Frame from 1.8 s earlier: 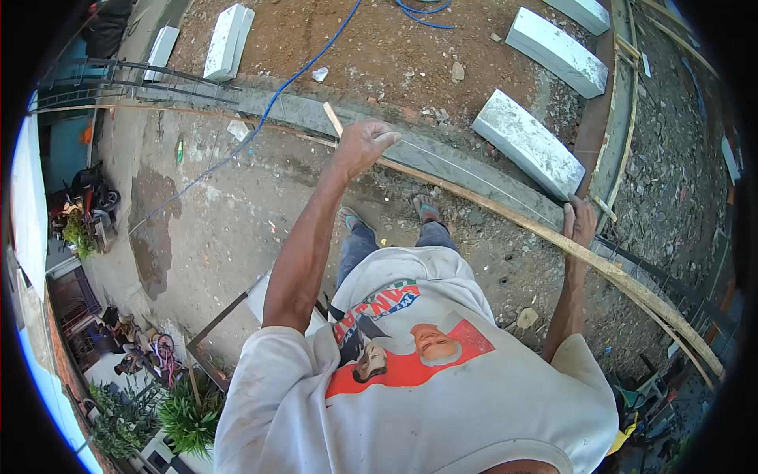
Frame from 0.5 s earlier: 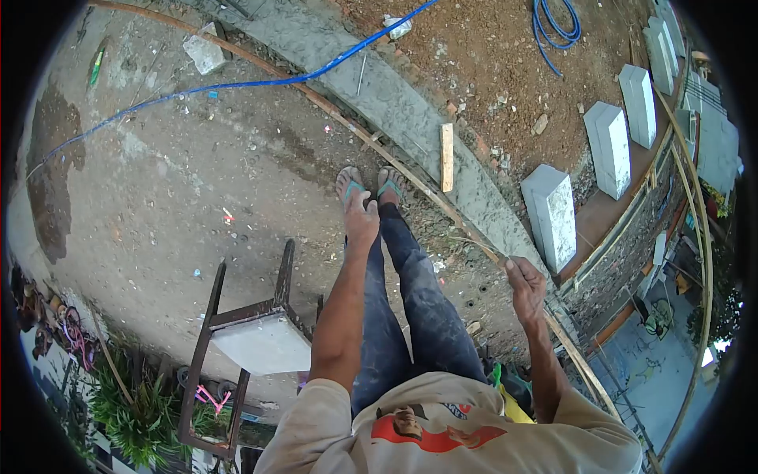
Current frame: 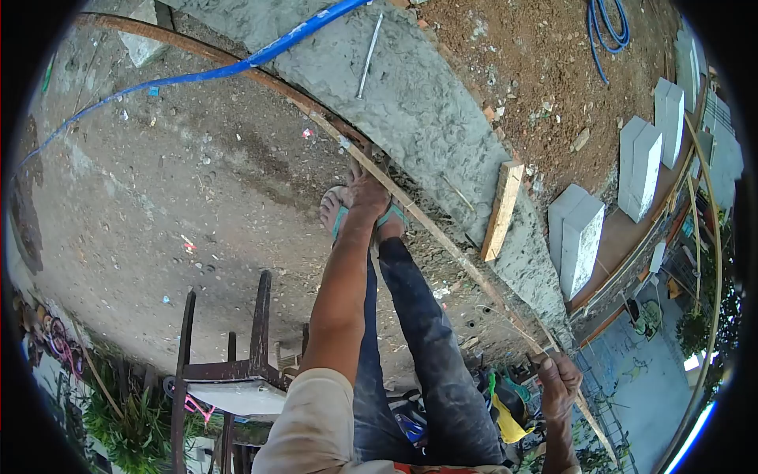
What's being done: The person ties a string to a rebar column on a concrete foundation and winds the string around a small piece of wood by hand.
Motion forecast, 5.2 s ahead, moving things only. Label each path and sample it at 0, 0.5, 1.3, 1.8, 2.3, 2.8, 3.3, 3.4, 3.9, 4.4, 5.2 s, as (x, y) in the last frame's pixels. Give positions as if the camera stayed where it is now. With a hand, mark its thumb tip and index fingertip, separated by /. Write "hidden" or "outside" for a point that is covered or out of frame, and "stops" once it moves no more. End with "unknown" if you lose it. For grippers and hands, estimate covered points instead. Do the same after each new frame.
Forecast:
thin white string: (541, 326) (527, 341) hidden hidden hidden hidden hidden hidden hidden hidden hidden
left hand: (385, 184)/(382, 163) (344, 233)/(336, 218) unknown
right hand: (546, 360)/(536, 361) (576, 377)/(564, 373) unknown

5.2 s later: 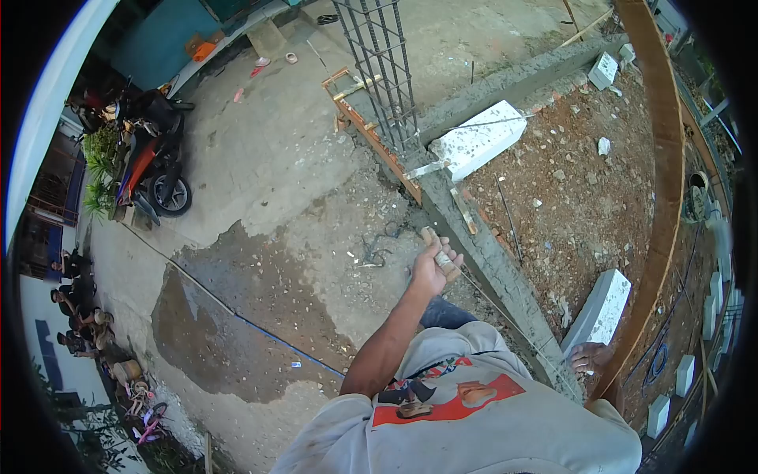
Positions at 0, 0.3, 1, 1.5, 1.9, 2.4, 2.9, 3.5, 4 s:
small wooden stick wrapped with string: (442, 257) (467, 236) (471, 247) (477, 240) (491, 236) (492, 243) (502, 230) (501, 249) (504, 263)
thin white string: (503, 314) (514, 310) (488, 277) (489, 257) (516, 271) (522, 277) (535, 259) (542, 298) (540, 308)
left hand: (433, 236)/(442, 239) (474, 224)/(478, 231) (483, 241)/(484, 248) (485, 230)/(487, 239) (496, 219)/(501, 230) (502, 239)/(501, 239) (505, 219)/(508, 229) (503, 250)/(506, 252) (505, 269)/(516, 264)
right hand: (572, 359)/(565, 367) (645, 386)/(647, 392) (490, 290)/(506, 282) (490, 267)/(497, 265) (489, 267)/(498, 268) (498, 258)/(496, 261) (520, 251)/(512, 251) (503, 270)/(506, 271) (496, 276)/(495, 277)

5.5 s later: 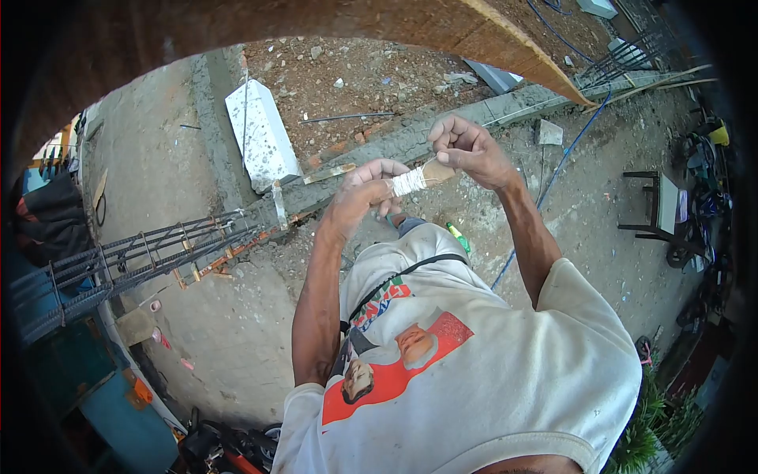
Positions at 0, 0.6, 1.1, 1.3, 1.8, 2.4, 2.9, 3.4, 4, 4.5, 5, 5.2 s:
small wooden stick wrapped with string: (407, 182) (411, 171) (403, 170) (395, 170) (395, 166) (309, 171) (346, 180) (342, 165) (353, 174) (394, 170) (358, 167) (347, 169)
thin white string: (488, 124) (488, 121) (481, 122) (477, 121) (485, 113) (352, 169) (418, 148) (416, 147) (370, 174) (468, 138) (389, 160) (375, 157)
left hand: (402, 193)/(406, 178) (410, 178)/(406, 180) (401, 172)/(400, 178) (393, 172)/(394, 179) (382, 159)/(392, 169) (297, 174)/(318, 171) (330, 189)/(345, 178) (340, 185)/(345, 169) (347, 194)/(355, 177) (378, 176)/(392, 172) (345, 178)/(357, 173) (335, 183)/(344, 167)
right hand: (441, 154)/(433, 133) (427, 144)/(430, 125) (431, 134)/(436, 119) (422, 149)/(427, 130) (424, 135)/(439, 123) (373, 175)/(373, 156) (355, 163)/(354, 167) (366, 174)/(363, 160) (369, 171)/(369, 177) (420, 138)/(410, 145) (415, 159)/(411, 152) (394, 159)/(390, 142)

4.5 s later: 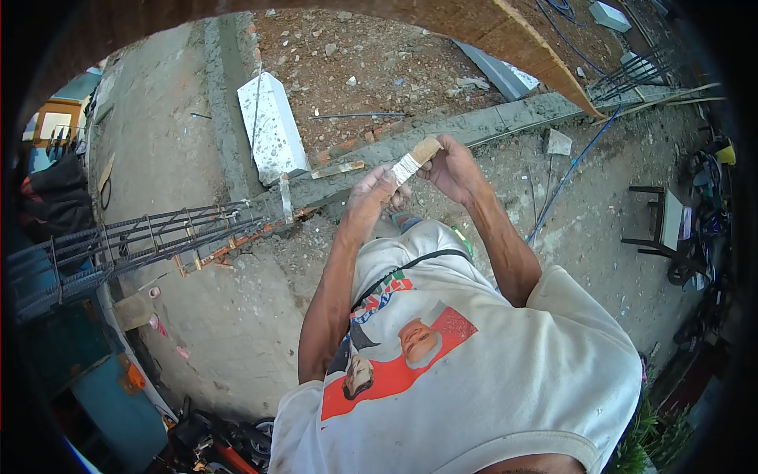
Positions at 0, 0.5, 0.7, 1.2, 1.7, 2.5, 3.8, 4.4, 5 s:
small wooden stick wrapped with string: (405, 167) (369, 162) (358, 163) (373, 182) (338, 219) (327, 230) (265, 365) (252, 388) (201, 339)
thin white string: (480, 140) (401, 156) (388, 152) (388, 159) (378, 149) (417, 160) (274, 315) (253, 348) (200, 335)
left hand: (390, 171)/(403, 169) (356, 172)/(368, 169) (346, 176)/(356, 161) (363, 196)/(370, 177) (336, 234)/(340, 217) (324, 243)/(320, 234) (252, 377)/(260, 345) (245, 396)/(252, 373) (202, 354)/(219, 343)
right hand: (433, 137)/(423, 143) (427, 157)/(423, 150) (406, 156)/(403, 139) (393, 149)/(393, 143) (403, 128)/(399, 101) (347, 194)/(350, 197) (292, 269)/(289, 260) (263, 317)/(250, 305) (208, 335)/(193, 334)

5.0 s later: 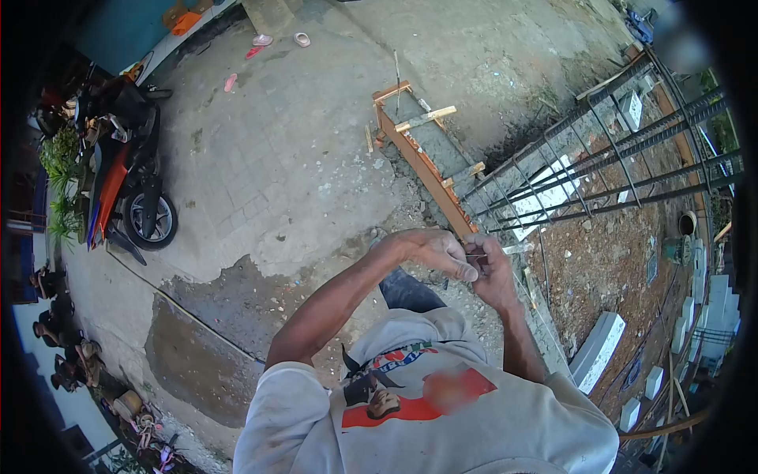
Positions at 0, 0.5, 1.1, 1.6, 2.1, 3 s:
small wooden stick wrapped with string: (469, 257) (467, 224) (463, 180) (450, 208) (431, 223) (454, 213)
thin white string: (476, 256) (528, 263) (527, 246) (515, 281) (516, 313) (566, 266)
left hand: (470, 280)/(452, 275) (443, 242)/(451, 224) (450, 180)/(464, 199) (475, 198)/(461, 215) (481, 238)/(466, 250) (498, 217)/(493, 228)
right hand: (469, 262)/(469, 238) (466, 216)/(468, 201) (449, 165)/(486, 190) (437, 198)/(450, 217) (422, 208)/(420, 230) (435, 202)/(436, 213)

